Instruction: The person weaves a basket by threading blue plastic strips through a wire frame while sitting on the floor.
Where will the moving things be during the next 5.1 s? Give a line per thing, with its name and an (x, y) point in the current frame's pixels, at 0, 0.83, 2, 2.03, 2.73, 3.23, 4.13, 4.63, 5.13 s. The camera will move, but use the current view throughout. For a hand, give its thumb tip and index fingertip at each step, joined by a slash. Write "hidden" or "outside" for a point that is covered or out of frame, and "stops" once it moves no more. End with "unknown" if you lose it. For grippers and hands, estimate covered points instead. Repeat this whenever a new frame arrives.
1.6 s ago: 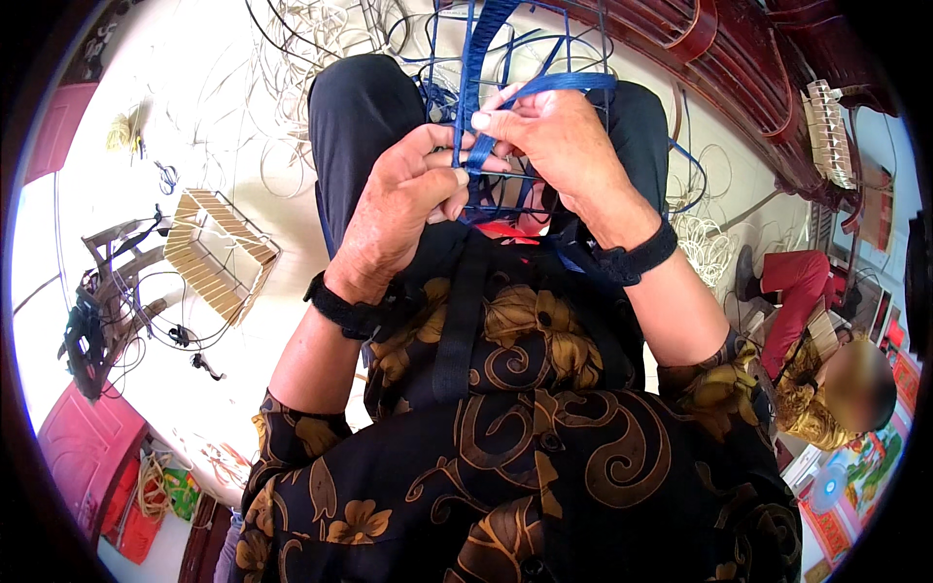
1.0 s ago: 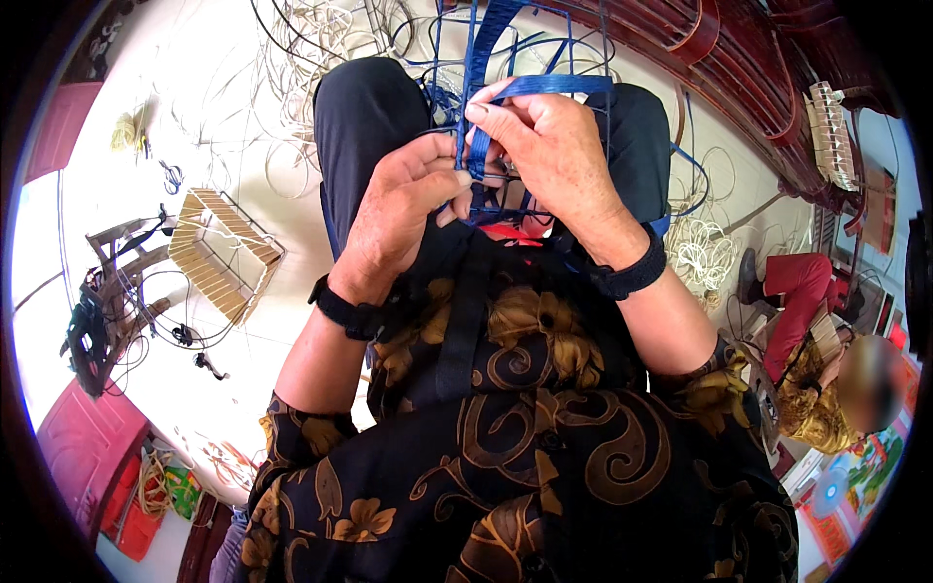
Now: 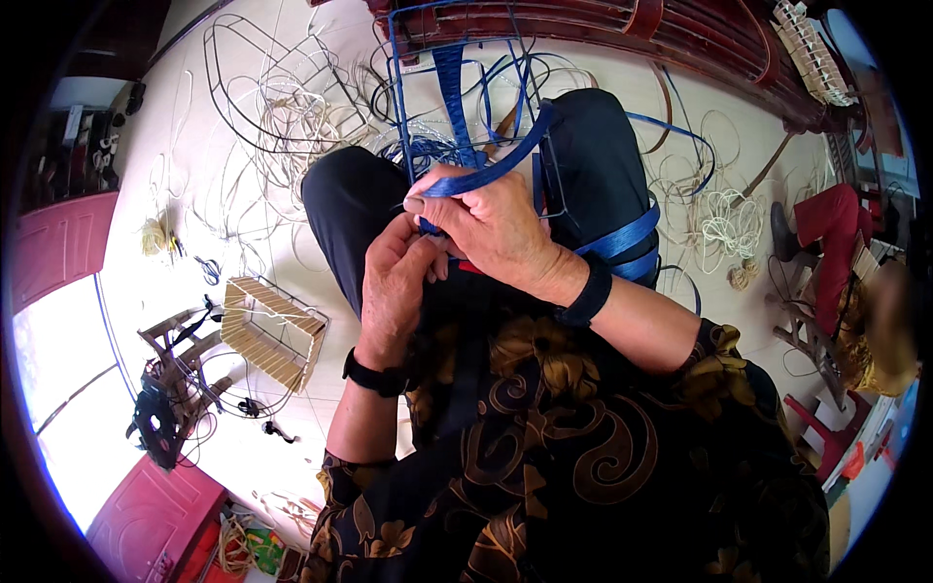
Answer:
blue wire basket frame: (472, 124) (466, 123) (469, 137) (470, 136) (461, 135) (471, 134) (456, 136) (497, 157) (506, 173)
flat band of blue plastic strips: (484, 176) (482, 174) (648, 80) (648, 85) (637, 99) (616, 93) (553, 47) (602, 122) (614, 160)
left hand: (436, 238)/(443, 233) (428, 236)/(442, 228) (410, 227)/(423, 229) (407, 227)/(420, 229) (427, 219)/(438, 215) (416, 233)/(432, 229) (326, 207)/(330, 204) (383, 280)/(375, 263) (400, 267)/(391, 239)
right hand: (415, 201)/(417, 199) (413, 203)/(418, 202) (627, 74)/(609, 79) (623, 83)/(606, 89) (596, 105)/(584, 111) (574, 106)/(564, 109) (512, 83)/(528, 96) (563, 138)/(554, 151) (582, 174)/(567, 180)

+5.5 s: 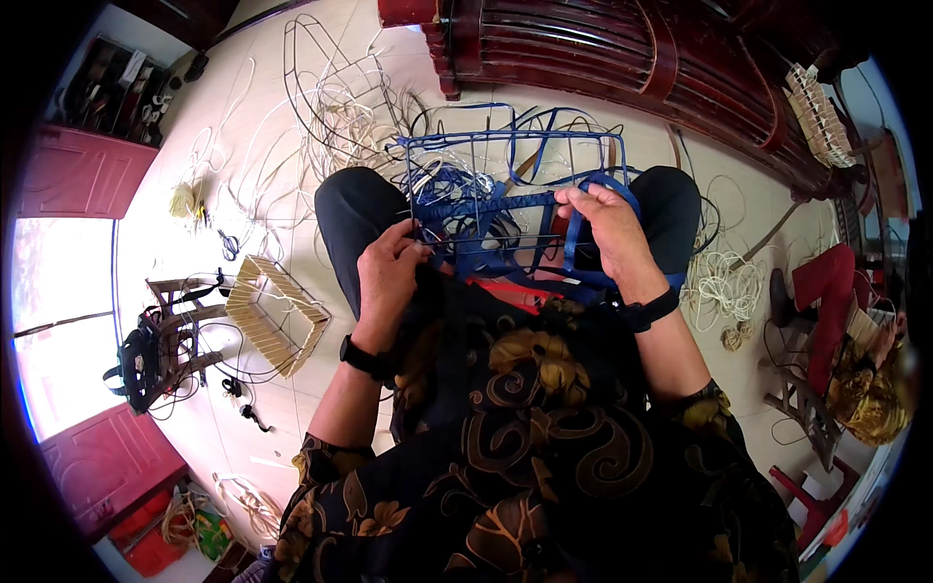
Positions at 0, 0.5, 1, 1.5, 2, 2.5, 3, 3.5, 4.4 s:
blue wire basket frame: (510, 197) (521, 187) (515, 180) (515, 180) (515, 180) (516, 177) (524, 176) (521, 184) (520, 185)
flat band of blue plastic strips: (601, 181) (765, 138) (585, 236) (525, 215) (502, 202) (491, 151) (457, 163) (440, 165) (439, 169)
left hand: (418, 246)/(414, 222) (415, 233)/(416, 206) (476, 287)/(481, 292) (475, 297)/(465, 311) (471, 274)/(452, 291) (414, 237)/(410, 222) (431, 244)/(435, 221) (427, 240)/(437, 217) (427, 235)/(431, 217)
right hand: (570, 192)/(558, 196) (741, 128)/(713, 118) (542, 258)/(544, 260) (497, 240)/(489, 242) (472, 227)/(475, 234) (465, 169)/(475, 177) (438, 195)/(458, 207) (425, 201)/(444, 214) (422, 199)/(436, 208)

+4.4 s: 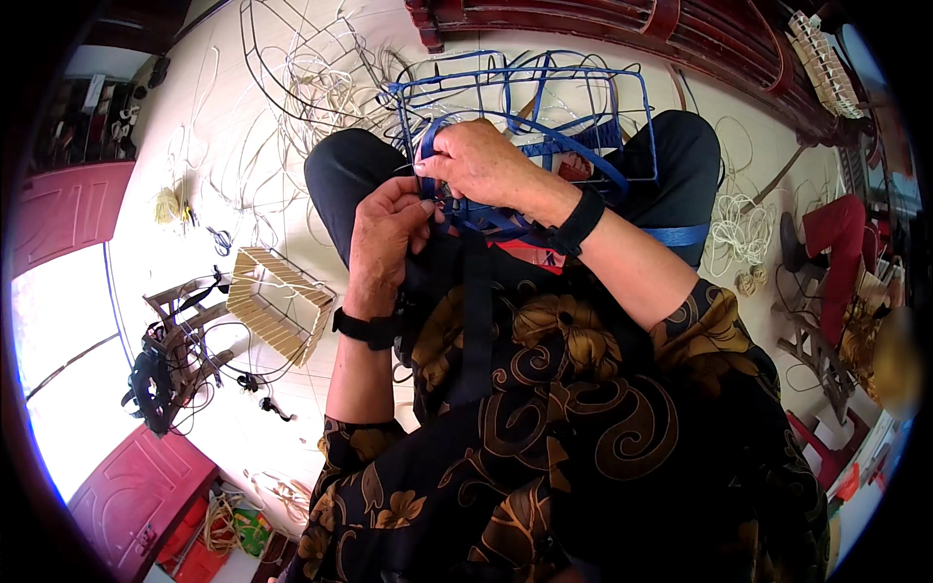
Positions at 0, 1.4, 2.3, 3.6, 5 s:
left hand: (429, 205)/(432, 184) (427, 229)/(430, 172) (406, 225)/(405, 196) (421, 210)/(433, 218) (422, 198)/(432, 194)
right hand: (419, 166)/(437, 173) (425, 177)/(431, 175) (433, 183)/(435, 176) (427, 186)/(426, 182) (428, 177)/(435, 166)

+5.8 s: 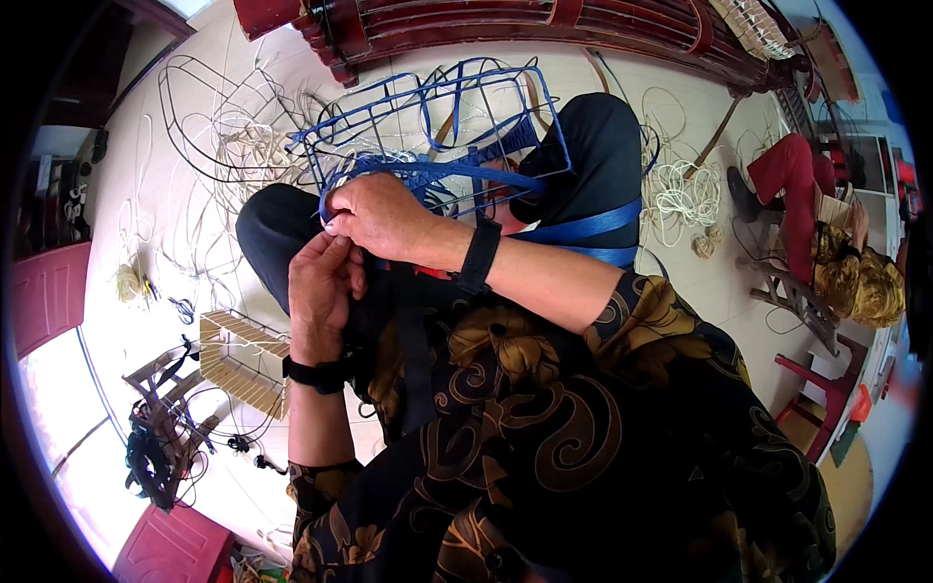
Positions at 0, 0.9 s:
blue wire basket frame: (434, 143) (421, 158)
right hand: (332, 226)/(341, 223) (333, 191)/(346, 197)

